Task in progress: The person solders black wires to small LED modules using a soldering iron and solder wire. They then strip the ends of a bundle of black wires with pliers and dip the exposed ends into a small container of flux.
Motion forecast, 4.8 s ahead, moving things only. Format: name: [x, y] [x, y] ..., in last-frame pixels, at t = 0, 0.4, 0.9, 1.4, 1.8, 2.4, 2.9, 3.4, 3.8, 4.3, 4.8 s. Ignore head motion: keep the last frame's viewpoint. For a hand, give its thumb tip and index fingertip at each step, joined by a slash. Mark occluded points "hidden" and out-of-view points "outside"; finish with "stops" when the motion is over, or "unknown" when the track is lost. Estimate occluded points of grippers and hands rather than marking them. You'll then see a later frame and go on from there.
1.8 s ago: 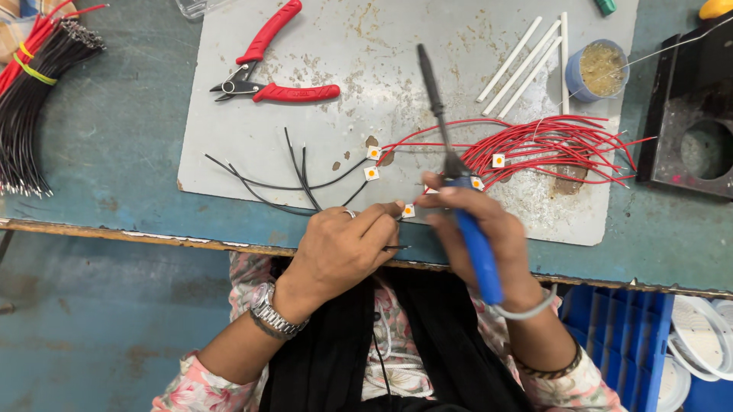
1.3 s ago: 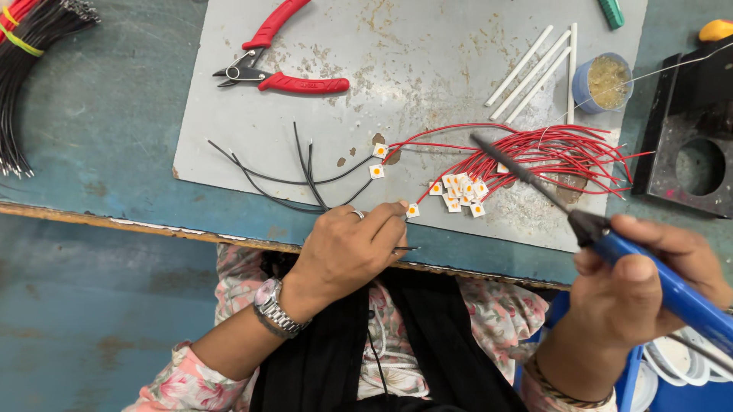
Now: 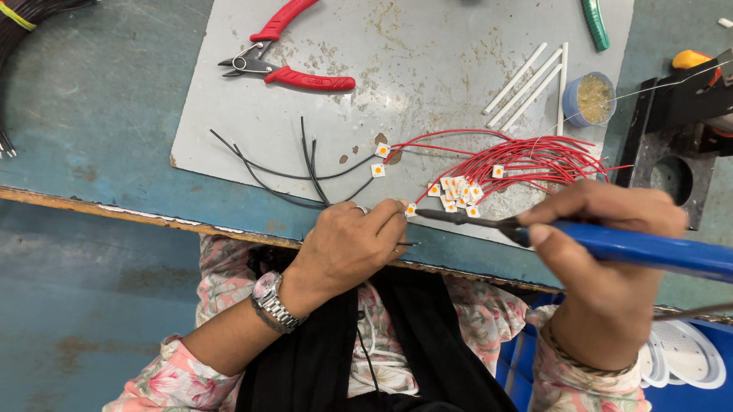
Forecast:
blue soldering iron: [550, 237] [539, 235] [523, 231] [546, 231] [534, 174] [437, 184] [452, 179] [445, 178] [466, 179] [618, 242] [529, 233]
small bunch of black wires: [317, 188] [318, 188] [315, 187] [316, 188] [306, 181] [289, 186] [295, 186] [303, 189] [302, 194] [305, 195] [310, 195]
LED module with red wire: [410, 209] [410, 210] [410, 208] [410, 209] [405, 195] [403, 151] stops
left hand: [402, 236]/[393, 222] [399, 239]/[390, 226] [401, 242]/[392, 225] [399, 236]/[389, 226] [393, 220]/[390, 204] [385, 199]/[388, 180] [386, 223]/[386, 210] [388, 236]/[386, 226] [390, 234]/[377, 230] [394, 233]/[384, 229] [397, 231]/[389, 223]
right hand: [537, 233]/[533, 217] [527, 234]/[524, 217] [515, 231]/[511, 214] [540, 230]/[536, 215] [508, 204]/[515, 176] [406, 208]/[422, 190] [413, 214]/[440, 186] [415, 213]/[433, 186] [435, 215]/[455, 188] [636, 261]/[657, 222] [518, 232]/[522, 216]

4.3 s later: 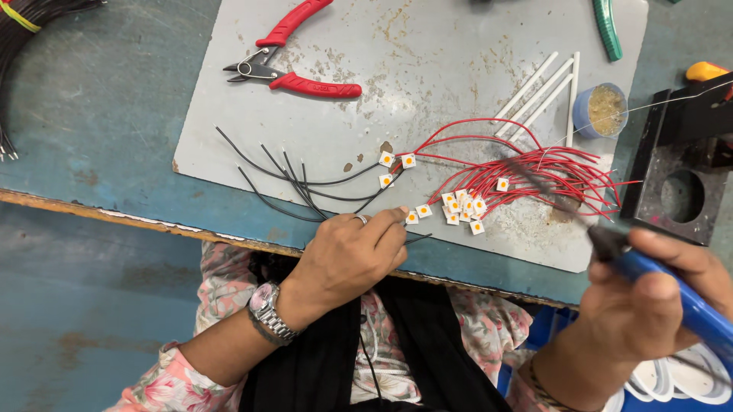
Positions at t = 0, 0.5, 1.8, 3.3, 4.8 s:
blue soldering iron: [628, 259] [536, 249] [530, 248] [679, 178] [532, 235]
right hand: [647, 280]/[669, 240] [526, 248]/[529, 230] [514, 249]/[516, 233] [693, 161]/[678, 158] [526, 232]/[568, 207]

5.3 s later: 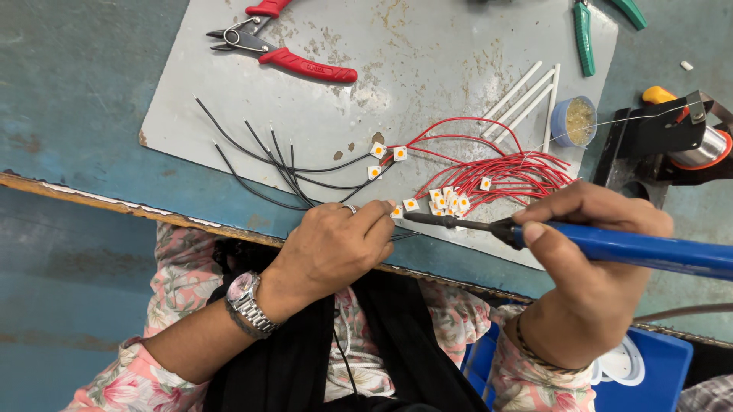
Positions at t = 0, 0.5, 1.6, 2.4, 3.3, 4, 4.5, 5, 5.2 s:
blue soldering iron: [531, 236] [568, 228] [448, 200] [448, 212] [444, 198] [518, 225] [537, 272] [513, 257] [512, 257]
LED module with red wire: [396, 212] [395, 211] [390, 196] [386, 188] stops
LED module with red wire: [410, 205] [410, 205] [403, 218] [403, 221] [398, 217] stops
left hand: [386, 241]/[374, 233] [384, 238]/[374, 231] [376, 216]/[385, 191] [374, 240]/[363, 239] [377, 243]/[366, 238] [385, 239]/[372, 231] stops
right hand: [534, 233]/[541, 217] [601, 230]/[588, 217] [408, 218]/[434, 205] [401, 225]/[435, 210] [398, 222]/[433, 196] [505, 254]/[531, 213] [541, 268]/[583, 262] [507, 255]/[519, 245] [506, 255]/[541, 239]

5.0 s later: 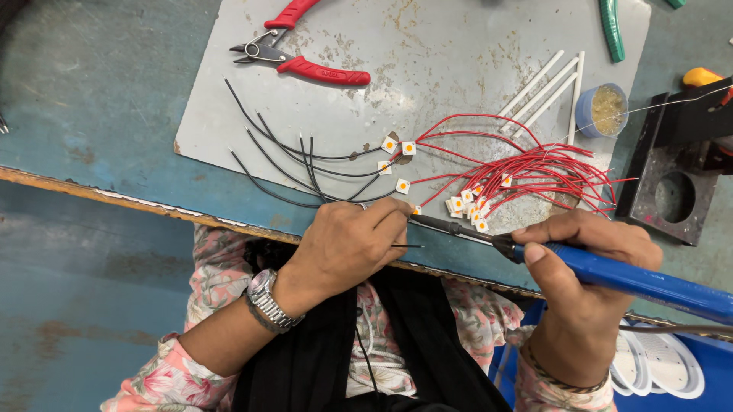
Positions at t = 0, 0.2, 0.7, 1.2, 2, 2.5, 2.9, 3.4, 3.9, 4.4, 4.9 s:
blue soldering iron: [534, 253] [533, 253] [536, 247] [533, 243] [590, 246] outside [723, 172] [705, 160] [704, 154] [699, 142] [720, 153]
right hand: [527, 251]/[540, 240] [525, 250]/[564, 234] [522, 249]/[515, 228] [521, 241]/[514, 221] [597, 246]/[598, 230] outside outside [732, 153]/[724, 168] outside/[725, 156] outside/[722, 149] outside/[732, 153]

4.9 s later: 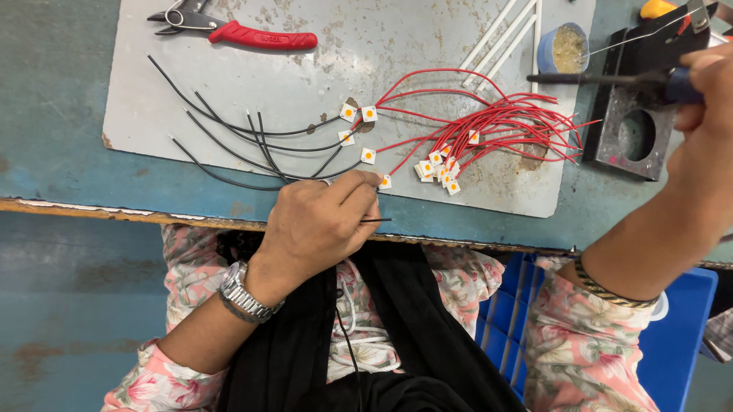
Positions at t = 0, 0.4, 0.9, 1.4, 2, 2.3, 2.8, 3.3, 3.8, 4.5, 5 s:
blue soldering iron: [678, 86] [639, 70] [644, 78] [644, 79] [664, 69] [657, 78] [660, 81] [667, 77] [682, 98] [640, 136] [527, 208]
right hand: [707, 70]/[689, 85] [665, 64]/[664, 68] [674, 77]/[665, 81] [671, 72]/[666, 78] [695, 48]/[693, 58] [691, 66]/[688, 79] [690, 68]/[684, 84] [696, 66]/[686, 77] [701, 80]/[678, 104] [669, 122]/[641, 118] [538, 205]/[559, 192]

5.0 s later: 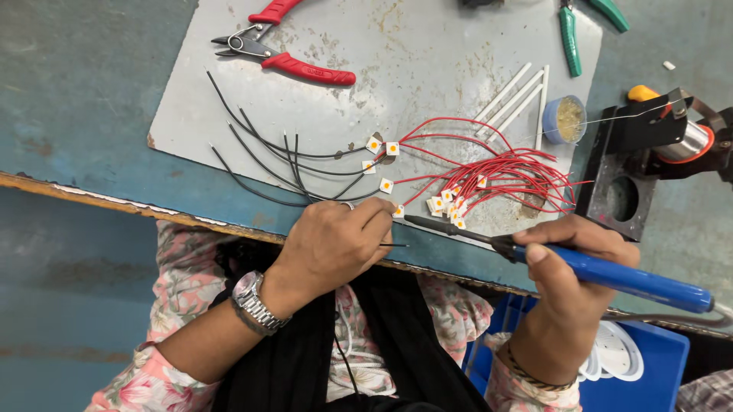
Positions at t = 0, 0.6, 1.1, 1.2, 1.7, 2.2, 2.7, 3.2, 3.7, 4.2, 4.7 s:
blue soldering iron: [527, 252] [514, 249] [536, 250] [564, 239] [469, 180] [436, 178] [442, 190] [448, 198] [574, 248] [515, 264] [511, 249]
small bunch of black wires: [300, 185] [300, 185] [301, 185] [302, 186] [275, 178] [277, 179] [298, 184] stops
LED module with red wire: [399, 211] [399, 211] [399, 211] [399, 211] [394, 174] stops
LED module with red wire: hidden hidden hidden hidden [435, 201] [402, 203] [400, 211] stops
left hand: [386, 230]/[377, 221] [387, 233]/[376, 227] [388, 232]/[376, 226] [387, 233]/[378, 224] [383, 216]/[379, 193] [368, 206]/[371, 189] [386, 231]/[383, 222] [384, 237]/[374, 231] [384, 230]/[377, 226] stops
right hand: [537, 250]/[556, 240] [518, 251]/[538, 231] [548, 247]/[556, 234] [580, 239]/[587, 220] [437, 212]/[454, 186] [399, 214]/[422, 185] [405, 215]/[429, 192] [416, 221]/[435, 200] [590, 284]/[599, 233] [509, 263]/[513, 253] [503, 249]/[499, 244]

